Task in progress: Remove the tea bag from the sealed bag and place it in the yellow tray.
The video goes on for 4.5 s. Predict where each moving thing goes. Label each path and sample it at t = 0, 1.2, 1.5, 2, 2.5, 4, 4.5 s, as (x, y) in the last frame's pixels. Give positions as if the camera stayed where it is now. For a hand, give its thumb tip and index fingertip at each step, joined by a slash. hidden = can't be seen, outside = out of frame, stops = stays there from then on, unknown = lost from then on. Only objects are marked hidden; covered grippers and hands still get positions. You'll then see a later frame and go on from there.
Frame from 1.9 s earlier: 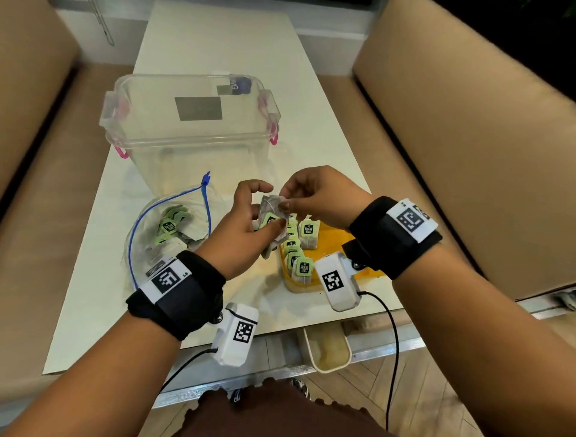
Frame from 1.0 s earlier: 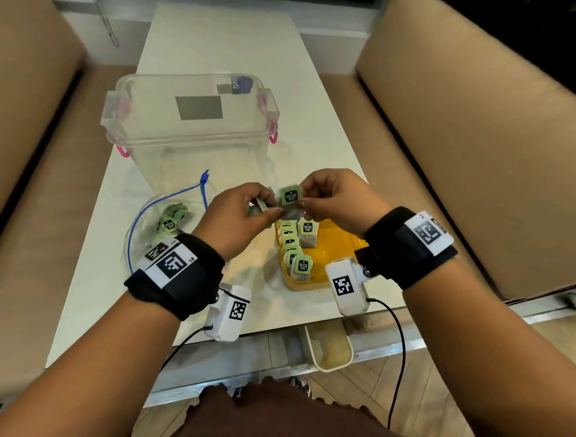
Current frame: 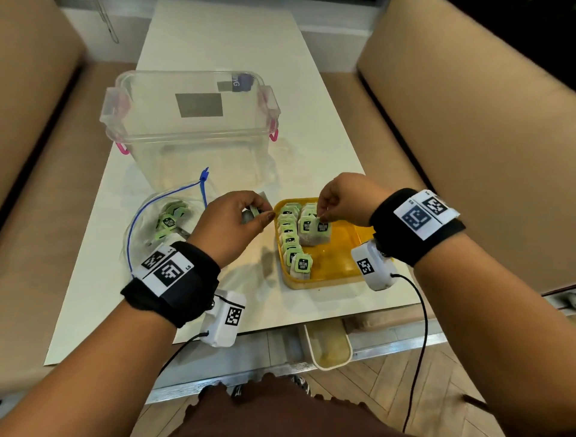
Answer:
tea bag with green tag: (321, 231) (309, 237) (309, 237) (309, 237) (309, 237) hidden hidden
tea bag with green tag: (256, 209) (281, 218) (291, 199) (299, 204) (326, 246) (313, 245) (313, 245)
tea bag with green tag: hidden hidden hidden hidden hidden (275, 221) (293, 198)
left hand: (271, 212)/(270, 211) (282, 222)/(280, 203) (287, 215)/(281, 207) (290, 219)/(285, 217) (285, 236)/(272, 242) (265, 194)/(277, 195) (279, 194)/(284, 210)
right hand: (321, 215)/(320, 213) (291, 215)/(290, 213) (301, 205)/(303, 200) (313, 190)/(308, 186) (325, 233)/(325, 232) (282, 216)/(288, 219) (303, 196)/(302, 188)

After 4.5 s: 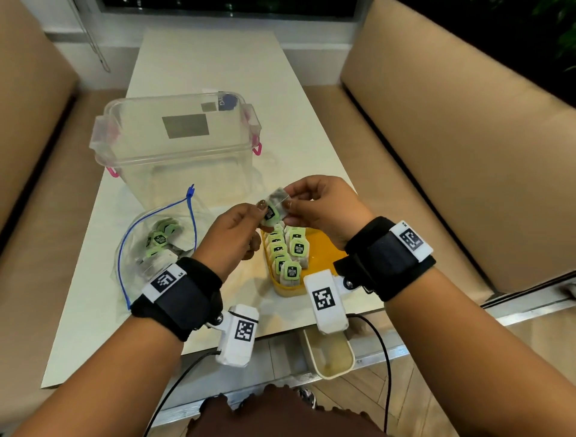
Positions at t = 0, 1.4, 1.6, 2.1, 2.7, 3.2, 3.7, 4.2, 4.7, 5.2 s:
tea bag with green tag: (275, 208) (313, 262) (312, 261) (304, 259) stops
tea bag with green tag: hidden hidden hidden hidden (274, 226) (283, 215) (283, 225) (284, 213) (282, 215) (289, 216)
left hand: (262, 205)/(267, 220) (274, 251)/(261, 243) (273, 251)/(261, 242) (252, 225)/(256, 238) (268, 214)/(264, 211) (272, 208)/(281, 210) (271, 208)/(279, 205) (272, 205)/(274, 207) (278, 208)/(285, 213) (284, 229)/(284, 223)
right hand: (284, 206)/(283, 197) (309, 255)/(312, 252) (308, 251)/(314, 248) (304, 241)/(309, 240) (268, 235)/(278, 224) (296, 215)/(293, 217) (287, 218)/(288, 219) (291, 214)/(290, 212) (288, 204)/(282, 203) (293, 211)/(293, 207)

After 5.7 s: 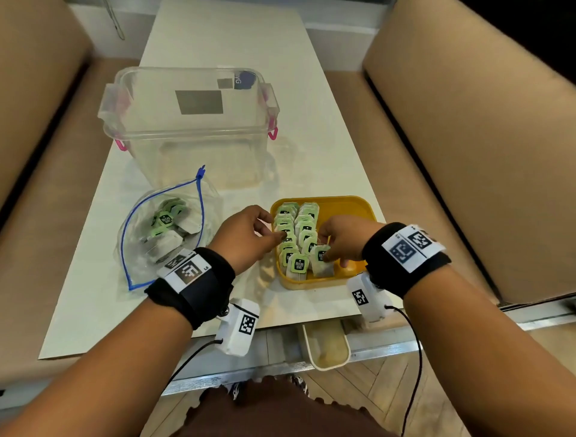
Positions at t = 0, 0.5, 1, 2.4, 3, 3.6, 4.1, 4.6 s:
clear zip bag with blue seal: (166, 230) (166, 230) (166, 230) (171, 238) (156, 250) (162, 244) (162, 242) (161, 238)
left hand: (286, 232)/(274, 221) (282, 241)/(274, 219) (282, 241)/(274, 219) (134, 250)/(146, 213) (119, 263)/(140, 221) (123, 253)/(141, 213) (126, 252)/(142, 210) (122, 248)/(134, 205)
right hand: (322, 256)/(323, 249) (317, 252)/(325, 249) (322, 243)/(318, 230) (180, 242)/(186, 249) (153, 268)/(153, 249) (161, 245)/(161, 241) (141, 251)/(151, 242) (157, 245)/(161, 242)

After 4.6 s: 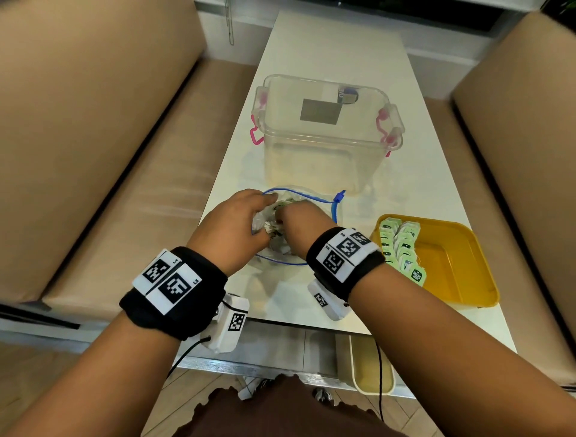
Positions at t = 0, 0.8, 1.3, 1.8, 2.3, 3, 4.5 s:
clear zip bag with blue seal: (295, 228) (309, 217) stops
tea bag with green tag: hidden (383, 169) (407, 183) (437, 193) (436, 238) (436, 224) (441, 282)
tea bag with green tag: hidden (349, 177) (378, 187) (387, 202) (400, 222) (407, 226) (406, 229)
tea bag with green tag: hidden (365, 210) (388, 219) (382, 230) (383, 259) (389, 260) (382, 265)
left hand: (262, 229)/(276, 194) (317, 167)/(314, 156) (378, 186)/(378, 182) (377, 203)/(390, 186) (412, 232)/(413, 229) (423, 235)/(416, 232) (400, 228)/(405, 208)
right hand: (280, 233)/(282, 231) (358, 190)/(357, 169) (399, 192)/(384, 180) (439, 194)/(419, 187) (433, 222)/(416, 222) (436, 218)/(431, 218) (411, 234)/(414, 235)

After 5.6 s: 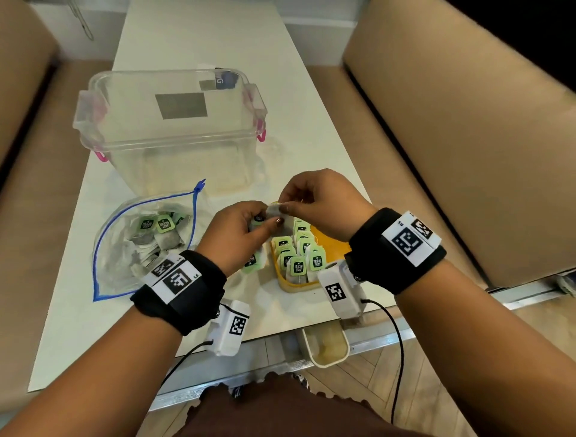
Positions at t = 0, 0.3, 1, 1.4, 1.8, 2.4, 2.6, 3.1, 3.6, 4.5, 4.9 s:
tea bag with green tag: (278, 217) (286, 211) (296, 229) (298, 270) stops
tea bag with green tag: (257, 221) (259, 221) (255, 229) (252, 236) (254, 226) (292, 223) (296, 218) (328, 216) (321, 215) hidden hidden
tea bag with green tag: (253, 261) (253, 263) (253, 268) (253, 272) (254, 269) (263, 267) (265, 262) (258, 273) (258, 273) (273, 215) (288, 218)
left hand: (278, 218)/(278, 221) (291, 223)/(277, 214) (281, 227)/(275, 225) (272, 238)/(268, 227) (253, 224)/(268, 205) (290, 234)/(287, 231) (288, 229)/(291, 224) (279, 238)/(266, 241) (278, 238)/(266, 242) (263, 206)/(258, 181) (289, 232)/(285, 221)
right hand: (281, 205)/(282, 206) (296, 202)/(288, 192) (299, 223)/(301, 219) (296, 266)/(295, 259) (300, 248)/(297, 252) (306, 210)/(301, 211) (311, 205)/(305, 205) (334, 198)/(329, 203) (328, 201)/(326, 201) (278, 216)/(286, 207) (301, 210)/(301, 208)

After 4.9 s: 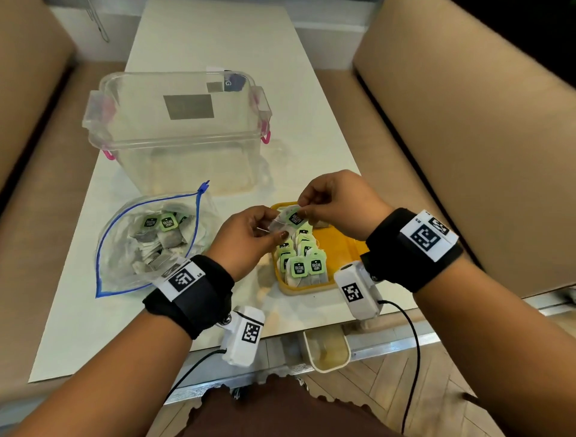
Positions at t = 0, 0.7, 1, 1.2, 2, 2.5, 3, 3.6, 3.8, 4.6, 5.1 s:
clear zip bag with blue seal: (150, 241) (150, 241) (150, 241) (150, 241) (159, 248) (147, 253) (144, 257) (154, 256) (160, 255) (168, 236) (163, 242)
tea bag with green tag: (289, 220) (327, 222) (324, 222) (325, 220) (323, 218) (323, 218) (323, 218) (323, 218) (323, 218) (323, 218) hidden
bunch of green-tagged tea bags: hidden hidden hidden hidden (147, 235) (159, 240) (146, 251) (151, 258) (156, 260) (190, 209) (230, 184)
left hand: (289, 234)/(286, 223) (281, 244)/(267, 227) (280, 245)/(267, 227) (280, 240)/(266, 226) (127, 263)/(136, 234) (112, 279)/(134, 222) (110, 281)/(129, 228) (116, 273)/(130, 218) (121, 275)/(139, 219) (144, 232)/(147, 206) (173, 147)/(209, 161)
right hand: (302, 212)/(302, 210) (333, 209)/(329, 211) (330, 207)/(327, 208) (334, 201)/(332, 201) (171, 253)/(183, 254) (155, 244)/(167, 240) (138, 264)/(150, 247) (140, 277)/(154, 258) (149, 271)/(160, 263) (188, 207)/(180, 194) (223, 180)/(215, 165)

